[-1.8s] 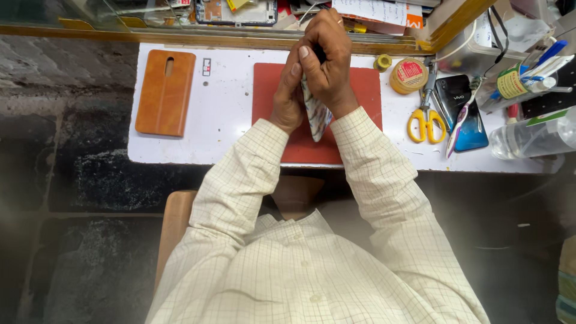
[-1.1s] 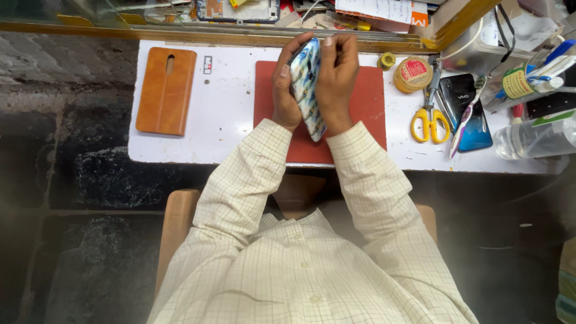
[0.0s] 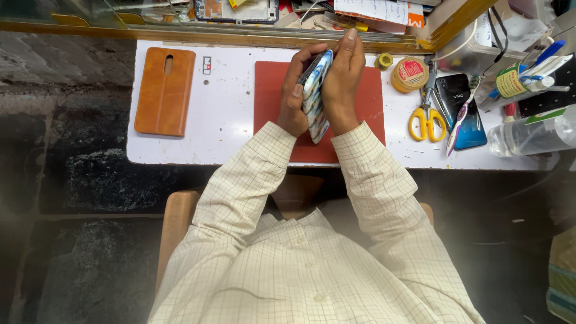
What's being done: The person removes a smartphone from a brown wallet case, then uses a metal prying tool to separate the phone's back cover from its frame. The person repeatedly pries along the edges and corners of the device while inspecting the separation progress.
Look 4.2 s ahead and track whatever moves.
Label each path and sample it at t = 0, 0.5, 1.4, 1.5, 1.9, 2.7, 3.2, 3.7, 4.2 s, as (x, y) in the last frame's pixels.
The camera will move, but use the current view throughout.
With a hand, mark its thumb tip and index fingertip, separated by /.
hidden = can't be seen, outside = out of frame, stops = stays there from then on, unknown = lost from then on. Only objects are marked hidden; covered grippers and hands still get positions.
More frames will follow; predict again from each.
smartphone with blue-and-white patterned back: (316, 95) (313, 93) (328, 109) (326, 113) (325, 114) (327, 113) (323, 112) (322, 110) (329, 114)
left hand: (297, 88)/(322, 47) (289, 81)/(315, 45) (321, 118)/(296, 98) (323, 122)/(302, 106) (323, 119)/(305, 106) (320, 116)/(305, 104) (324, 116)/(303, 102) (324, 114)/(299, 92) (318, 118)/(309, 95)
right hand: (355, 34)/(337, 52) (332, 54)/(326, 67) (333, 120)/(338, 108) (331, 121)/(334, 109) (328, 124)/(331, 110) (325, 120)/(332, 109) (324, 120)/(334, 111) (326, 118)/(337, 104) (432, 148)/(447, 139)

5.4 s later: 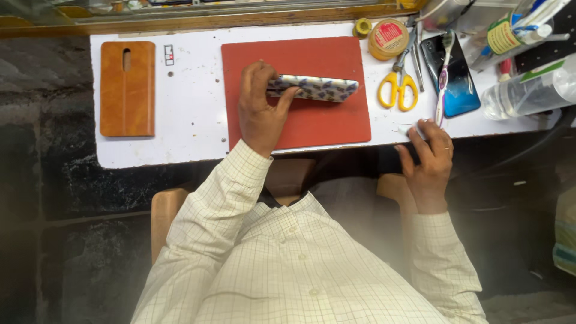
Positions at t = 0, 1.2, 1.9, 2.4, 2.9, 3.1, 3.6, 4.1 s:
small metal prying tool: (409, 131) hidden (305, 87) (302, 89) (297, 78) (297, 73) (299, 62) (304, 58)
left hand: (298, 89)/(274, 69) (294, 92)/(260, 72) (291, 98)/(275, 93) (291, 99)/(275, 93) (288, 91)/(275, 75) (288, 87)/(275, 71) (295, 78)/(274, 61) (308, 78)/(288, 56)
right hand: (399, 145)/(410, 130) (341, 93)/(343, 89) (312, 89)/(308, 77) (315, 91)/(306, 80) (309, 77)/(295, 71) (304, 72)/(291, 68) (304, 62)/(293, 56) (309, 57)/(296, 51)

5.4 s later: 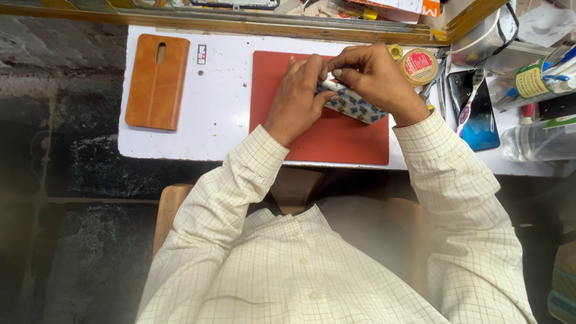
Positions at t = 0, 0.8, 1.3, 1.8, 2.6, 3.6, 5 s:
smartphone with blue-and-white patterned back: (347, 100) (336, 93) (336, 93) (336, 92) stops
small metal prying tool: (332, 76) (342, 69) hidden hidden hidden hidden (316, 97)
left hand: (336, 95)/(321, 76) (329, 85)/(312, 62) (309, 71)/(315, 54) (313, 85)/(329, 81) (312, 82)/(326, 80) (307, 87)/(317, 81) (310, 91)/(311, 78)
right hand: (336, 74)/(326, 70) (349, 71)/(343, 62) (362, 92)/(358, 85) (365, 86)/(363, 78) (357, 87)/(358, 76) (361, 89)/(361, 78) (319, 101)/(320, 93)

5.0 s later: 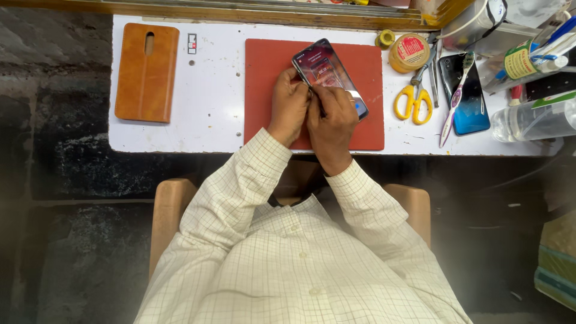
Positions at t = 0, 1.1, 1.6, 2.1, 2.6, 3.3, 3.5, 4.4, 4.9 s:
smartphone with blue-and-white patterned back: (329, 81) (325, 81) (328, 83) (309, 56) (329, 77) (308, 96) (308, 95) (319, 64) (314, 67)
small metal prying tool: (311, 89) (316, 102) (326, 108) (417, 76) hidden hidden hidden hidden hidden
left hand: (305, 84)/(305, 71) (304, 86)/(304, 69) (308, 85)/(308, 69) (286, 45)/(291, 17) (330, 61)/(334, 48) (341, 89)/(346, 66) (341, 91)/(344, 68) (297, 39)/(309, 32) (290, 43)/(302, 33)
right hand: (314, 94)/(316, 85) (320, 110)/(315, 101) (329, 110)/(327, 101) (423, 78)/(424, 74) (347, 88)/(369, 44) (355, 89)/(355, 84) (352, 89)/(355, 84) (359, 67)/(327, 61) (343, 64)/(317, 62)

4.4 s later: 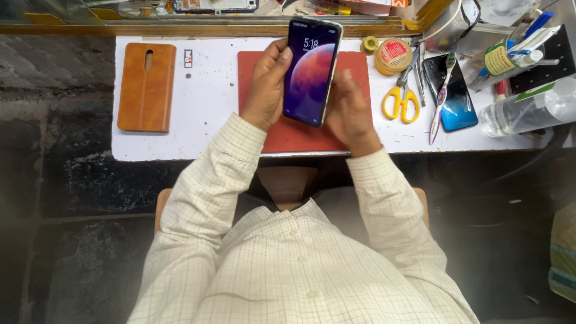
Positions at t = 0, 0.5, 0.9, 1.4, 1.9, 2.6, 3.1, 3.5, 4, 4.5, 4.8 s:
smartphone with blue-and-white patterned back: (311, 72) (306, 75) (313, 78) (317, 78) (315, 78) (306, 85) (303, 86) (305, 85) (302, 87) (298, 81) (308, 78)
left hand: (289, 49)/(300, 43) (283, 54)/(294, 44) (284, 40)/(298, 33) (283, 38)/(296, 32) (275, 38)/(294, 30) (269, 34)/(296, 34) (264, 35)/(292, 35) (264, 35)/(293, 35) (266, 35)/(290, 36) (267, 36)/(277, 33) (267, 52)/(274, 48)
right hand: (348, 73)/(318, 68) (334, 71)/(309, 70) (347, 70)/(301, 78) (351, 73)/(302, 82) (346, 70)/(300, 77) (317, 88)/(312, 67) (317, 97)/(312, 61) (300, 86)/(305, 70) (327, 84)/(311, 67) (309, 112)/(297, 88) (325, 101)/(322, 78)

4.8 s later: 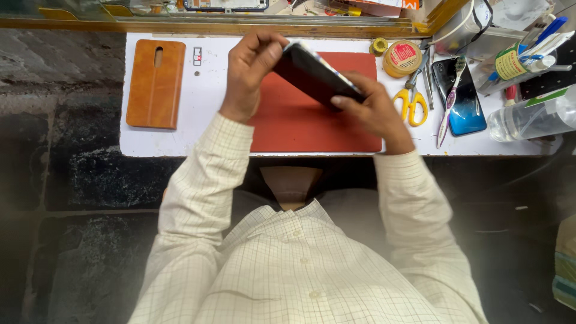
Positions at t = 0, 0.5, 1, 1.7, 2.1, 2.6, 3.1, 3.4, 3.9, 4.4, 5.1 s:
smartphone with blue-and-white patterned back: (317, 76) (318, 100) (321, 98) (327, 97) (328, 97) (329, 97) (328, 96) (327, 103) (326, 98) (326, 99) (321, 82)
left hand: (276, 49)/(283, 46) (286, 97)/(288, 95) (289, 96)/(290, 93) (311, 88)/(306, 91) (317, 88)/(312, 91) (317, 84)/(311, 88) (313, 85)/(312, 83) (311, 77)/(309, 78) (305, 88)/(309, 68) (308, 93)/(317, 85) (307, 94)/(306, 82)
right hand: (333, 101)/(331, 78) (344, 108)/(333, 90) (342, 106)/(344, 90) (339, 105)/(345, 90) (339, 106)/(347, 91) (337, 105)/(347, 88) (338, 104)/(348, 85) (338, 113)/(347, 99) (333, 107)/(343, 93) (335, 107)/(343, 94) (352, 90)/(376, 63)

